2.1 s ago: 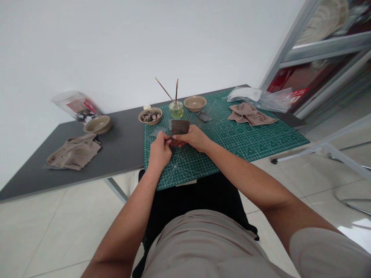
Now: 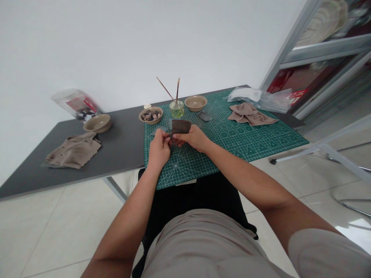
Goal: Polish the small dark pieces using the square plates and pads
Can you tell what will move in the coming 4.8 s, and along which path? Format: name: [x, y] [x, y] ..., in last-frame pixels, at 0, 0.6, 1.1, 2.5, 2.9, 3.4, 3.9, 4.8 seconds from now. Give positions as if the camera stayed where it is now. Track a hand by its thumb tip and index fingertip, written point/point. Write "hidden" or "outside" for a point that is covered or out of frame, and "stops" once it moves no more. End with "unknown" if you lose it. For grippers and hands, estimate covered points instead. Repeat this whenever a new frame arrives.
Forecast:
gray-brown square sanding pad: [181, 127] [182, 125] [183, 125] [175, 145] [175, 145] [180, 142] [180, 140] [175, 143]
small dark piece: [171, 136] [173, 137] [173, 138] [168, 133] [169, 134] [186, 132] [189, 128] [178, 139]
left hand: [167, 139]/[168, 139] [168, 141]/[170, 140] [169, 141]/[171, 140] [167, 134]/[162, 134] [168, 134]/[165, 135] [179, 147]/[179, 136] [178, 148]/[180, 141] [176, 145]/[178, 139]
right hand: [172, 137]/[172, 137] [173, 134]/[174, 136] [174, 134]/[175, 136] [169, 137]/[164, 132] [169, 138]/[166, 133] [185, 129]/[184, 126] [190, 130]/[189, 127] [179, 141]/[178, 143]

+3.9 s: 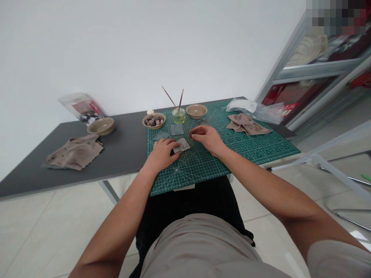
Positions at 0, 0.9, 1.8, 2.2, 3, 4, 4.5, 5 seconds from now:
small dark piece: [191, 134] [179, 144] [182, 148] [179, 144] [183, 148] [178, 143] [181, 142] [185, 143]
right hand: [191, 136]/[191, 133] [180, 146]/[179, 148] [182, 150]/[179, 151] [180, 147]/[178, 148] [183, 150]/[179, 151] [180, 146]/[176, 147] [182, 144]/[179, 145] [186, 144]/[182, 145]

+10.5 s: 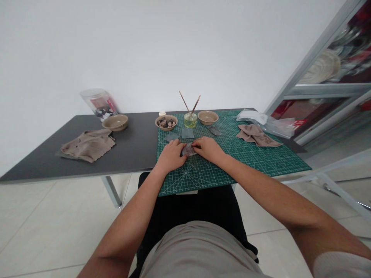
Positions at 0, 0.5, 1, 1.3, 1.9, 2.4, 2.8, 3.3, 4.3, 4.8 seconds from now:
gray-brown square sanding pad: [188, 150] [186, 150] [187, 148] [187, 150] [188, 148] [185, 150] [189, 148] [185, 149] [188, 149] [197, 139]
small dark piece: [194, 146] [187, 146] [190, 151] [189, 146] [190, 152] [188, 149] [196, 144] [189, 147] [174, 144] [182, 144]
left hand: [187, 154]/[187, 145] [187, 154]/[186, 146] [187, 154]/[187, 146] [187, 154]/[186, 146] [187, 154]/[187, 145] [186, 154]/[187, 146] [187, 154]/[186, 146] [187, 153]/[187, 147] [178, 146]/[179, 143] [187, 145]/[186, 145]
right hand: [193, 148]/[191, 148] [188, 149]/[186, 149] [190, 154]/[188, 155] [190, 148]/[188, 148] [191, 155]/[188, 154] [188, 152]/[185, 153] [196, 147]/[192, 141] [189, 150]/[186, 148] [188, 153]/[189, 144] [193, 141]/[193, 140]

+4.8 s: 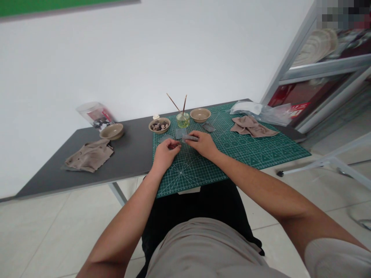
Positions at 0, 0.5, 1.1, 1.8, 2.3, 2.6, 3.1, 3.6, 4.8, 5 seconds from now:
gray-brown square sanding pad: [190, 138] [179, 144] [178, 144] [179, 144] [180, 143] [181, 143] [184, 141] [184, 141] [180, 144] [181, 143]
right hand: [186, 141]/[186, 140] [183, 149]/[173, 143] [183, 150]/[174, 142] [184, 150]/[174, 142] [184, 149]/[176, 140] [185, 148]/[177, 138] [187, 143]/[182, 136] [188, 143]/[181, 138] [184, 151]/[175, 142] [185, 148]/[178, 140]

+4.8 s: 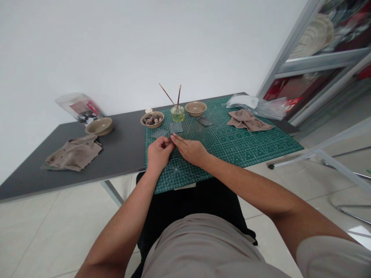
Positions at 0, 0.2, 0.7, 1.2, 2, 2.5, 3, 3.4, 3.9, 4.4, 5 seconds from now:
gray-brown square sanding pad: [174, 139] [175, 138] [176, 139] [176, 139] [181, 140] [181, 140] [181, 140] [181, 141] [181, 141] [186, 134] [183, 140]
left hand: [173, 143]/[172, 146] [174, 142]/[173, 142] [172, 140]/[168, 140] [175, 142]/[171, 137] [174, 144]/[175, 142] [174, 145]/[175, 141] [175, 145]/[175, 142] [175, 145]/[175, 144] [175, 146]/[175, 143] [175, 141]/[174, 138] [176, 145]/[176, 140]
right hand: [179, 146]/[169, 137] [180, 144]/[172, 135] [180, 143]/[172, 135] [180, 142]/[171, 137] [177, 141]/[175, 141] [178, 140]/[176, 142] [179, 141]/[175, 142] [178, 142]/[174, 143] [179, 142]/[176, 144] [183, 135]/[182, 135] [179, 142]/[175, 141]

